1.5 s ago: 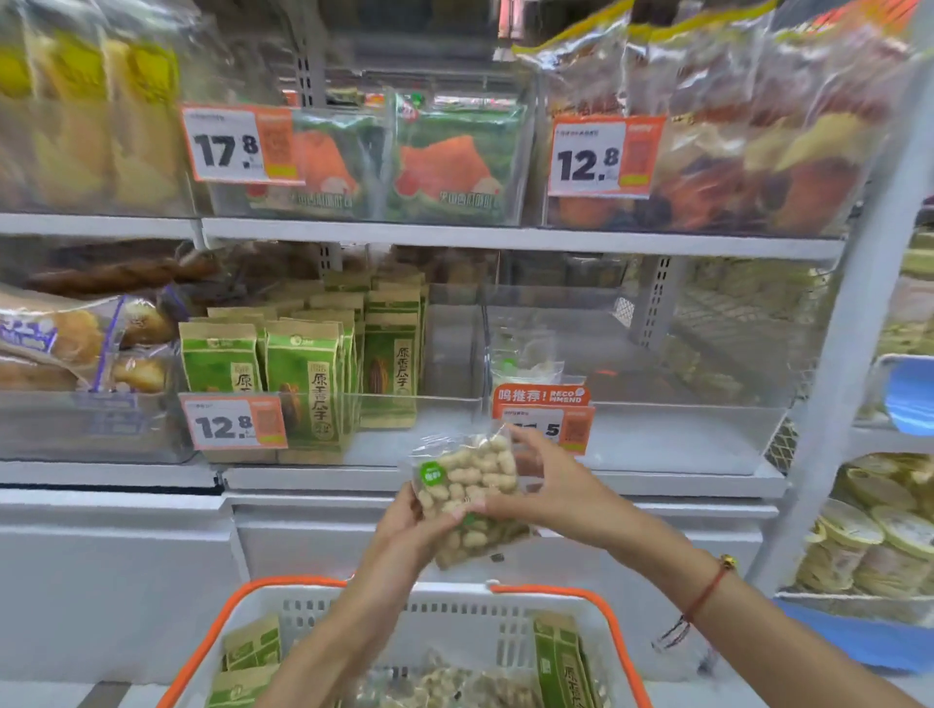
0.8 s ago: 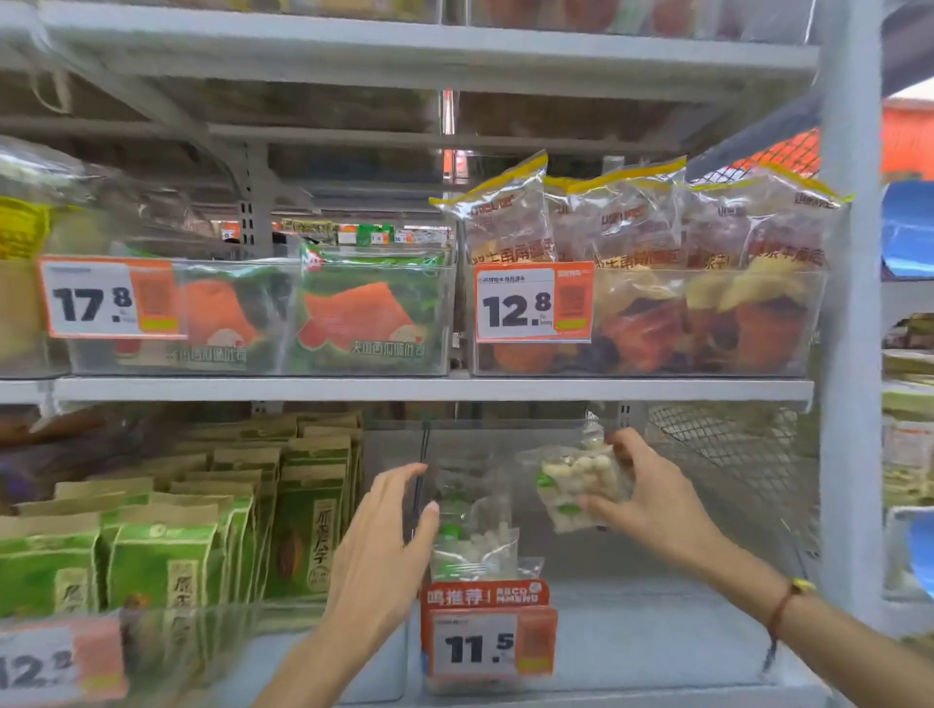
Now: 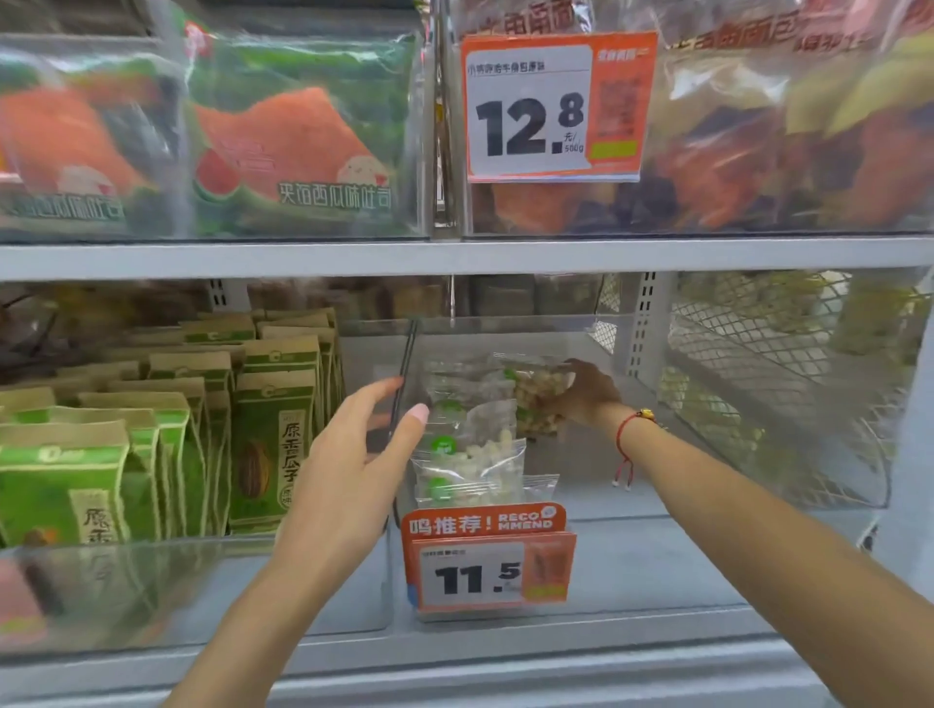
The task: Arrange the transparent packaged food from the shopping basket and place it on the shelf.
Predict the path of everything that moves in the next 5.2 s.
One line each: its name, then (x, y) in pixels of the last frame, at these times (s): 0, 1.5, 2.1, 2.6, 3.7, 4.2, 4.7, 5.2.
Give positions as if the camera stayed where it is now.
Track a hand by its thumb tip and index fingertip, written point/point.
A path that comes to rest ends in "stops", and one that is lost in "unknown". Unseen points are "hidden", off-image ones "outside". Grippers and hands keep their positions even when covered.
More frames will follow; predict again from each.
left hand: (422, 402)/(406, 363) (427, 425)/(404, 370) outside outside outside outside outside outside
right hand: (534, 403)/(552, 370) (578, 416)/(573, 371) outside outside outside outside outside outside

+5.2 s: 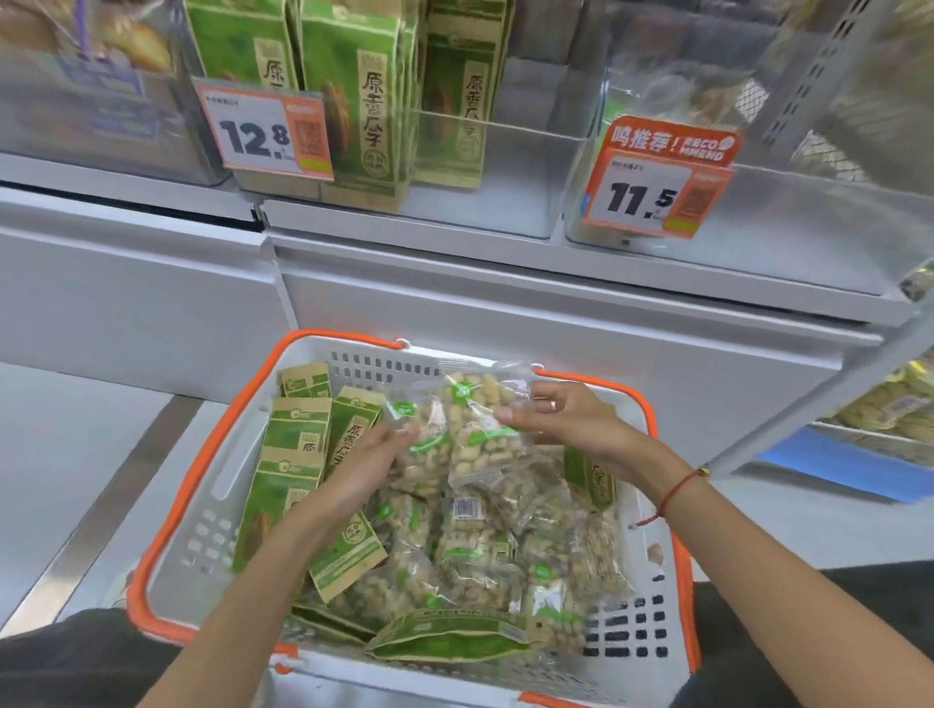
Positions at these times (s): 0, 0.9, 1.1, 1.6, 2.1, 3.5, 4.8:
clear bags of peanuts: (464, 426) (694, 184) (888, 78) (706, 119) (697, 140) (753, 79) hidden
left hand: (425, 425)/(424, 430) (655, 202)/(621, 144) (700, 65)/(664, 29) (692, 124)/(626, 4) (689, 130)/(628, 10) (628, 183)/(640, 135) (428, 534)/(429, 517)
right hand: (498, 421)/(505, 402) (670, 220)/(677, 150) (838, 132)/(883, 44) (687, 126)/(713, 105) (687, 160)/(694, 146) (749, 150)/(733, 121) (513, 497)/(502, 453)

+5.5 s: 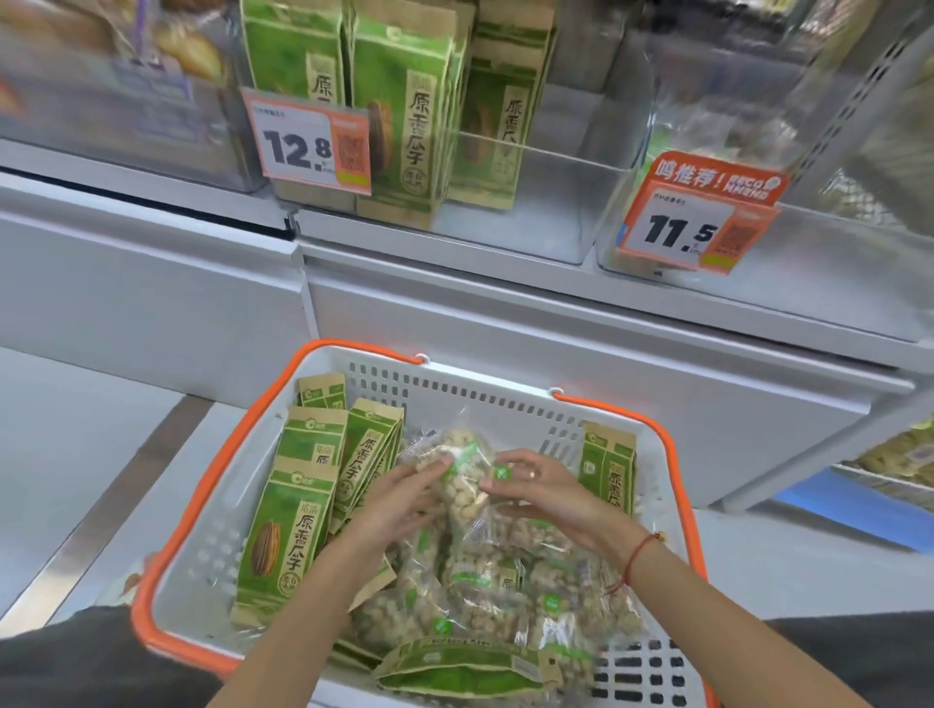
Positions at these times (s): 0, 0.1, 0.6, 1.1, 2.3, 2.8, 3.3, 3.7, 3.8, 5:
clear bags of peanuts: (461, 474) (442, 467) (404, 465) (400, 462) (466, 476) (460, 431) (478, 393) (721, 235) (829, 167) (757, 177)
left hand: (456, 461)/(435, 458) (454, 462)/(431, 454) (409, 459)/(385, 476) (403, 461)/(377, 448) (461, 463)/(427, 450) (455, 452)/(449, 446) (497, 400)/(469, 359) (725, 299)/(687, 182) (801, 251)/(766, 130) (751, 176)/(677, 55)
right hand: (480, 489)/(482, 461) (467, 483)/(474, 454) (426, 443)/(417, 414) (481, 531)/(467, 487) (470, 423)/(496, 448) (496, 410)/(501, 419) (495, 422)/(544, 311) (681, 300)/(689, 198) (767, 249)/(825, 125) (735, 200)/(750, 131)

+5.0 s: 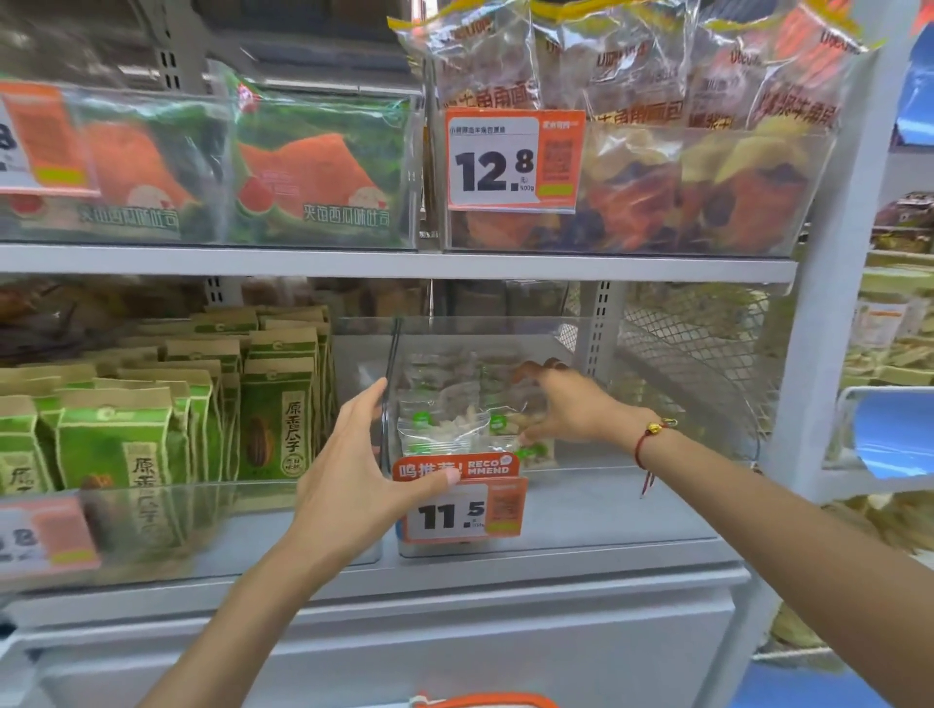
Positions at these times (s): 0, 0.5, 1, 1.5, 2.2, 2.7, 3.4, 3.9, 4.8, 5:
left hand: (467, 475)/(391, 369) (463, 470)/(386, 369) (406, 642)/(402, 598) outside outside outside outside outside outside outside
right hand: (515, 438)/(507, 378) (519, 421)/(518, 377) (473, 680)/(441, 625) outside outside outside outside outside outside outside

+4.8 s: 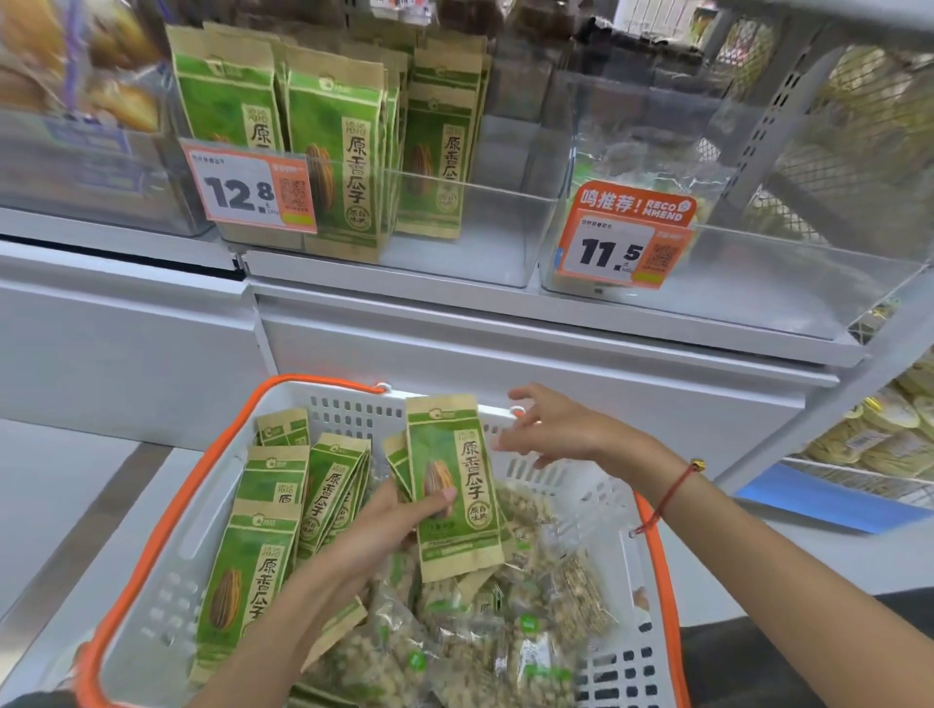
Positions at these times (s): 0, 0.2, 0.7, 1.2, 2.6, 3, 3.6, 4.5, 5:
green sunflower seed packets: (454, 486) (452, 436) (453, 124) (443, 124) (433, 144) (419, 135) stops
green sunflower seed packets: (244, 587) (244, 587) (244, 587) (244, 587) (244, 587) (244, 587) (244, 587) (340, 530) (388, 166)
left hand: (463, 494)/(450, 472) (462, 452)/(452, 420) (416, 157)/(383, 44) (381, 142)/(380, 33) (357, 142)/(351, 19) (311, 191)/(320, 132) (230, 495)/(242, 481) (357, 510)/(329, 438) (385, 169)/(357, 99)
right hand: (483, 442)/(500, 395) (449, 448)/(446, 403) (472, 170)/(484, 49) (430, 155)/(457, 141) (452, 155)/(460, 127) (430, 190)/(427, 111) (348, 499)/(341, 485) (378, 471)/(372, 466) (417, 213)/(416, 111)

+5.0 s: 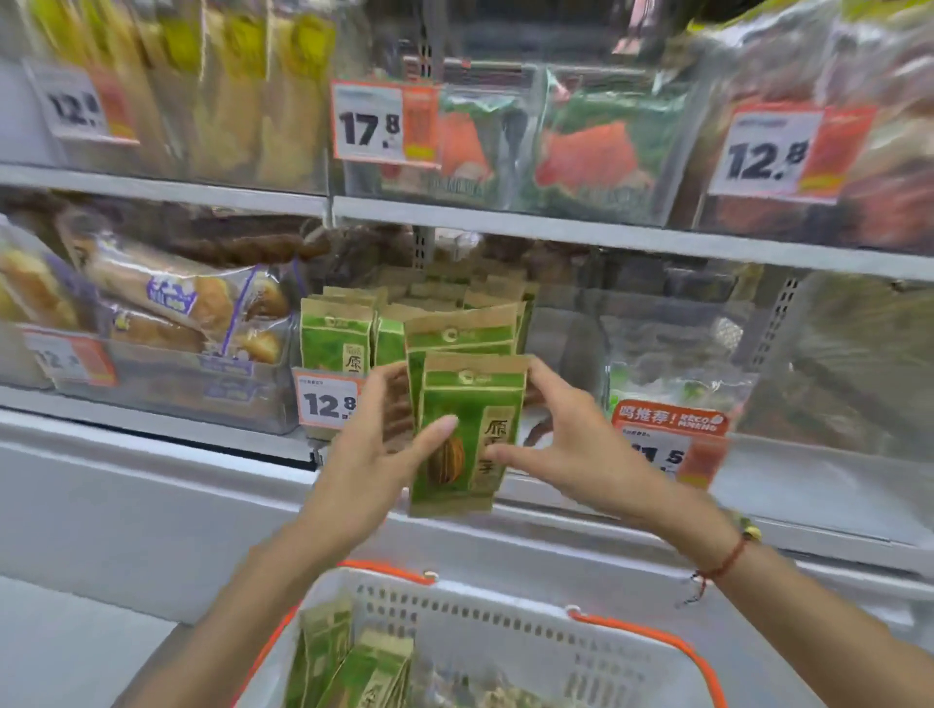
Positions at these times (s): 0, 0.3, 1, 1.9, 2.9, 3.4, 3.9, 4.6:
green sunflower seed packets: (464, 426) (511, 310) (486, 365) (485, 363) (485, 363) (485, 363) (485, 363) hidden
green sunflower seed packets: (372, 672) hidden hidden hidden outside (405, 683) (464, 428) (488, 358)
left hand: (458, 416)/(437, 361) (499, 318)/(478, 270) (487, 353)/(478, 282) (456, 353)/(459, 302) outside (394, 692)/(366, 658) (453, 470)/(441, 400) (478, 366)/(469, 297)
right hand: (480, 441)/(481, 367) (522, 330)/(534, 275) (481, 371)/(513, 323) (506, 363)/(522, 311) (345, 707)/(398, 691) outside/(415, 647) (476, 463)/(470, 403) (489, 358)/(502, 338)

